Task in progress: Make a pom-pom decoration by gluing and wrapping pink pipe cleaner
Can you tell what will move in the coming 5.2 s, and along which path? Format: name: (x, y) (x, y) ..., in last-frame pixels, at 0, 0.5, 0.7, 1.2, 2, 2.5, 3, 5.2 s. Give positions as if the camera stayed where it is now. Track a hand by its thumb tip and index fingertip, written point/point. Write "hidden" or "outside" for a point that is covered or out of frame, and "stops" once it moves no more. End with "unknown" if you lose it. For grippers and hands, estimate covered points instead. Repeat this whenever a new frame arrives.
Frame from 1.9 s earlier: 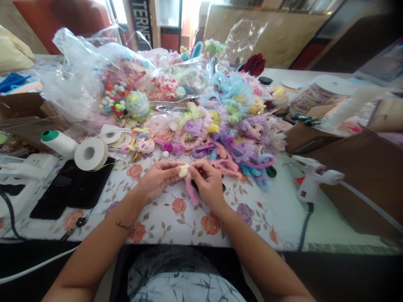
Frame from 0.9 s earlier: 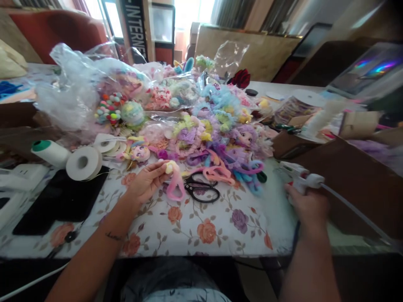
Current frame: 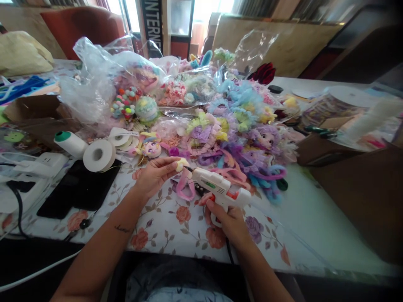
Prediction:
white hot glue gun: (219, 188) (216, 188) (216, 189) (216, 188) (218, 187) (216, 189) (218, 188) (329, 190)
left hand: (178, 163)/(179, 158) (179, 165)/(180, 160) (179, 165)/(180, 159) (180, 166)/(181, 160) (181, 166)/(181, 160) (180, 166)/(181, 160) (180, 166)/(181, 160) (171, 158)/(168, 152)
right hand: (206, 200)/(204, 204) (204, 198)/(204, 204) (202, 200)/(204, 205) (203, 199)/(205, 205) (205, 198)/(206, 203) (203, 201)/(205, 205) (205, 198)/(206, 204) (311, 188)/(309, 194)

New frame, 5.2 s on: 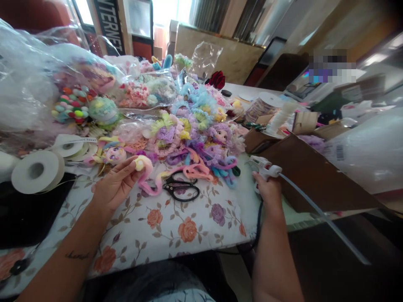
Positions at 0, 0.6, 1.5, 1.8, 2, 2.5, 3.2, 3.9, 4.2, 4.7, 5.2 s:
yellow and pink pipe cleaner pom-pom: (143, 165) (148, 169) (156, 177) (156, 177) (156, 177) (156, 177) (156, 176) (154, 178) stops
left hand: (135, 162)/(131, 156) (142, 166)/(143, 161) (151, 173)/(154, 170) (153, 174)/(155, 171) (152, 174)/(155, 172) (152, 172)/(155, 170) (154, 175)/(157, 169) (151, 170)/(151, 172) (152, 172)/(152, 171) stops
right hand: (254, 170)/(254, 175) (188, 178)/(188, 170) (157, 180)/(159, 174) (157, 180)/(159, 175) (157, 180)/(159, 175) (158, 179)/(159, 175) (157, 178)/(161, 175) (158, 181)/(157, 175) (158, 179)/(155, 173) stops

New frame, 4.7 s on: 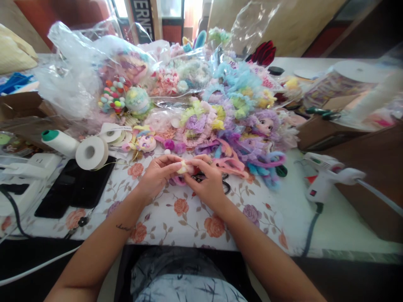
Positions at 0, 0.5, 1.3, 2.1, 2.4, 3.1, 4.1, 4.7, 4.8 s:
left hand: (183, 163)/(182, 162) (183, 165)/(183, 162) (180, 163)/(181, 161) (185, 169)/(183, 167) (184, 171)/(183, 169) (184, 169)/(187, 165) (186, 168)/(191, 165) (185, 171)/(188, 166) (185, 171)/(187, 166)
right hand: (186, 171)/(184, 164) (186, 171)/(183, 165) (185, 170)/(182, 164) (187, 167)/(186, 169) (185, 169)/(185, 173) stops

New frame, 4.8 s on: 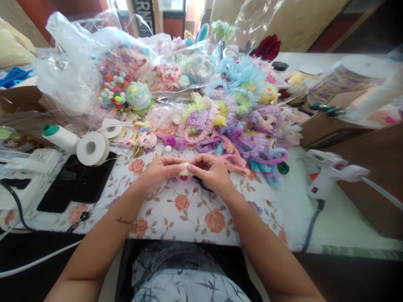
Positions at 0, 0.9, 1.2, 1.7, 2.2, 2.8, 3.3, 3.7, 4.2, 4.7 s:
yellow and pink pipe cleaner pom-pom: (184, 171) (184, 170) (184, 168) (184, 168) (186, 169) (184, 169) (185, 165) (185, 164) (184, 163) (180, 159)
left hand: (187, 166)/(189, 162) (186, 166)/(189, 163) (183, 160)/(189, 159) (185, 167)/(189, 161) (185, 166)/(190, 163) (185, 164)/(187, 162) (186, 167)/(188, 158) (186, 164)/(189, 157) (188, 169)/(187, 158) (185, 163)/(178, 156)
right hand: (186, 166)/(189, 168) (185, 164)/(190, 167) (187, 163)/(191, 166) (188, 163)/(192, 168) (192, 160)/(196, 165) (187, 162)/(191, 167) (191, 160)/(195, 164) (190, 159)/(193, 165) (191, 159)/(193, 166) (181, 171)/(185, 154)

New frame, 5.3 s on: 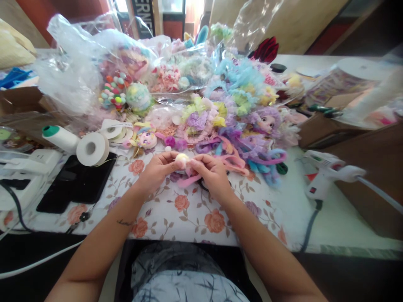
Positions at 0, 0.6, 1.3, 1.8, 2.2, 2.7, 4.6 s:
yellow and pink pipe cleaner pom-pom: (183, 162) (185, 160) (182, 161) (183, 161) (180, 162) (183, 168) (168, 150)
black-handled scissors: (205, 185) (205, 185) (205, 185) (205, 185) (205, 185) (205, 185) (282, 104)
left hand: (185, 161)/(186, 159) (181, 155)/(185, 159) (186, 166)/(181, 158) (186, 167)/(180, 154) (187, 168)/(186, 157) (185, 173)/(186, 168) (174, 151)/(174, 147)
right hand: (190, 159)/(190, 167) (190, 158)/(190, 167) (190, 159)/(188, 169) (191, 158)/(190, 162) (190, 163)/(190, 159) (219, 141)/(218, 137) (260, 99)/(263, 110)

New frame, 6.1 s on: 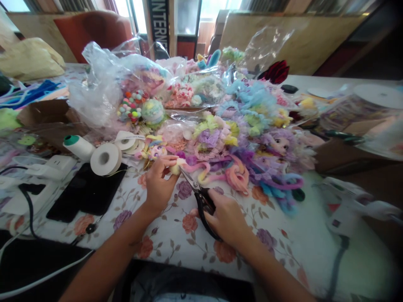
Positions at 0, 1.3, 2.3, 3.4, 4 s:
yellow and pink pipe cleaner pom-pom: (178, 166) (178, 168) (178, 168) (165, 155) (173, 167)
black-handled scissors: (200, 197) (202, 200) (205, 201) (210, 202) (208, 203)
left hand: (180, 168)/(177, 165) (178, 169)/(181, 170) (182, 168)/(179, 163) (160, 151)/(162, 151) (177, 164)/(177, 165)
right hand: (193, 202)/(209, 208) (204, 209)/(214, 213) (195, 209)/(211, 213) (204, 213)/(215, 214) (201, 210)/(217, 214)

